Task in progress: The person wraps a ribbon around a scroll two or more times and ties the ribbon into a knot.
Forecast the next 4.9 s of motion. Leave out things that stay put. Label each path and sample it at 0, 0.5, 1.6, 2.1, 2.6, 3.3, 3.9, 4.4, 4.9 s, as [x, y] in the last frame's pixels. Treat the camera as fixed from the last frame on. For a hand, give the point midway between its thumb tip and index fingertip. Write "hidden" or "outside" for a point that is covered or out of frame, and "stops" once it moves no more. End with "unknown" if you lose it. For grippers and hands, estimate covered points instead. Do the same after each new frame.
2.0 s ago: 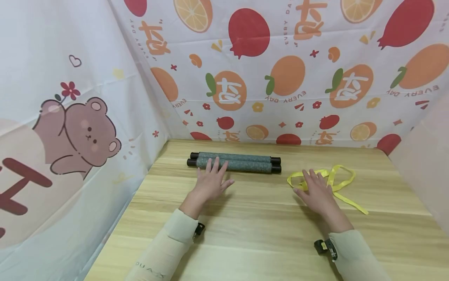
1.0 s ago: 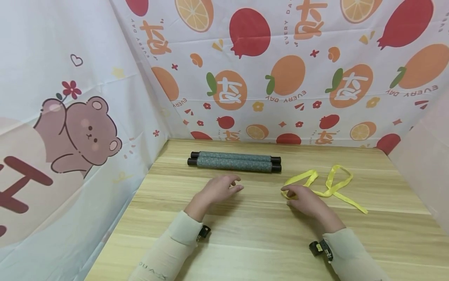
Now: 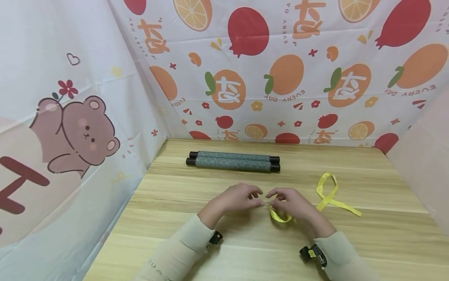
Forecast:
yellow ribbon: [321, 205] [312, 207] [275, 209] [271, 197] [267, 194] [269, 190] [270, 196] [269, 203] [269, 208]
left hand: [253, 200] [265, 216] [234, 203] [197, 188] [171, 183] [147, 176] [146, 182] [147, 187] [148, 191]
right hand: [257, 201] [252, 192] [265, 218] [304, 211] [339, 210] [379, 208] [387, 215] [371, 219] [365, 218]

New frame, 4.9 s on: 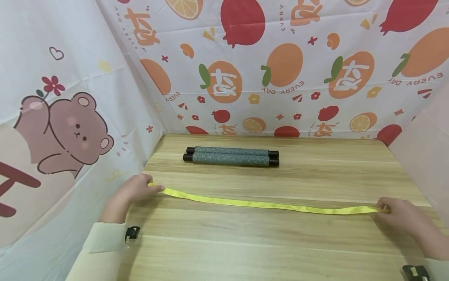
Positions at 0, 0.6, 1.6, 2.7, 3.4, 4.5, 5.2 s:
left hand: [144, 189] [147, 188] [194, 200] [206, 201] stops
right hand: [366, 214] [358, 211] [304, 204] [288, 209] [290, 208] [252, 166] [232, 159]

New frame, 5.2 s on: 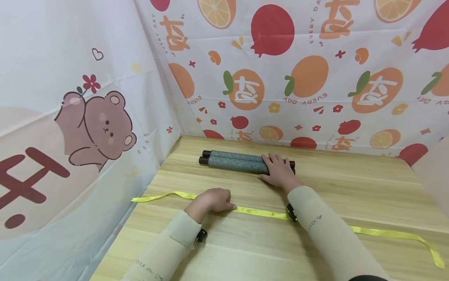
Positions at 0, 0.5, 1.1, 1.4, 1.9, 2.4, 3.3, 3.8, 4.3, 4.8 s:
yellow ribbon: [276, 215] [277, 214] [275, 214] [274, 213] [274, 213] [275, 214] [276, 215] [277, 215] [278, 216] [312, 218]
green rolled scroll with dark ends: [246, 163] [246, 162] [245, 163] [245, 163] [246, 163] [248, 164] [252, 169] [261, 173] [261, 184] [261, 187]
left hand: [220, 207] [220, 208] [220, 208] [220, 208] [220, 207] [219, 207] [220, 207] [221, 208] [221, 207] [236, 191]
right hand: [248, 165] [247, 165] [247, 164] [248, 165] [248, 165] [250, 169] [253, 177] [261, 182] [262, 196] [261, 202]

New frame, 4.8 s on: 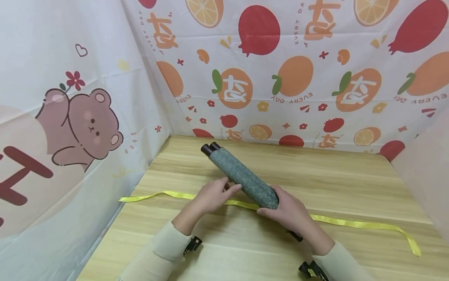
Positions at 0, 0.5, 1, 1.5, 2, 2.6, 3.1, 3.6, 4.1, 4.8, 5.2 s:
green rolled scroll with dark ends: [249, 183] [254, 180] [262, 185] [264, 188] [268, 192] [273, 205] [270, 210] stops
left hand: [225, 188] [241, 171] [253, 171] [256, 173] [261, 179] [267, 192] [263, 189] [263, 189] [265, 194] [262, 195] [261, 196]
right hand: [250, 198] [249, 202] [250, 205] [257, 205] [259, 209] [265, 202] [262, 209] [262, 208] [266, 201] stops

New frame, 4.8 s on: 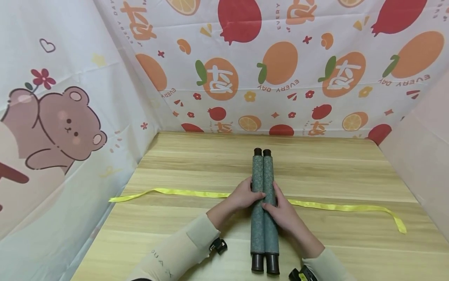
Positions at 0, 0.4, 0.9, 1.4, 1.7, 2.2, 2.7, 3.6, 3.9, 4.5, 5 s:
yellow ribbon: [290, 202] [290, 202] [290, 202] [290, 202] [290, 202] [290, 202] [290, 202] [275, 204] [276, 203] [279, 202] [281, 197]
left hand: [252, 187] [251, 188] [251, 191] [248, 193] [247, 192] [246, 192] [247, 189] [218, 199] stops
right hand: [257, 191] [258, 194] [257, 196] [256, 196] [256, 196] [256, 196] [257, 194] [281, 201] [281, 204] [283, 206] [280, 208]

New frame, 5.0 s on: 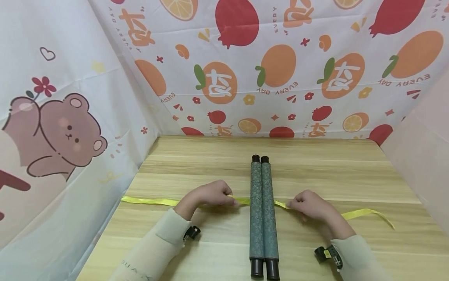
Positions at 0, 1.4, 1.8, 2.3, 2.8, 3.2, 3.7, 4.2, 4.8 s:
yellow ribbon: [276, 203] [275, 209] [278, 209] [278, 205] [279, 203] [277, 199] [279, 202] [290, 213] [288, 212]
left hand: [218, 203] [220, 165] [215, 168] [210, 163] [198, 158] [204, 154] [235, 158] [255, 161] [265, 169]
right hand: [281, 211] [284, 179] [292, 182] [296, 178] [299, 173] [308, 173] [304, 166] [285, 158] [266, 157]

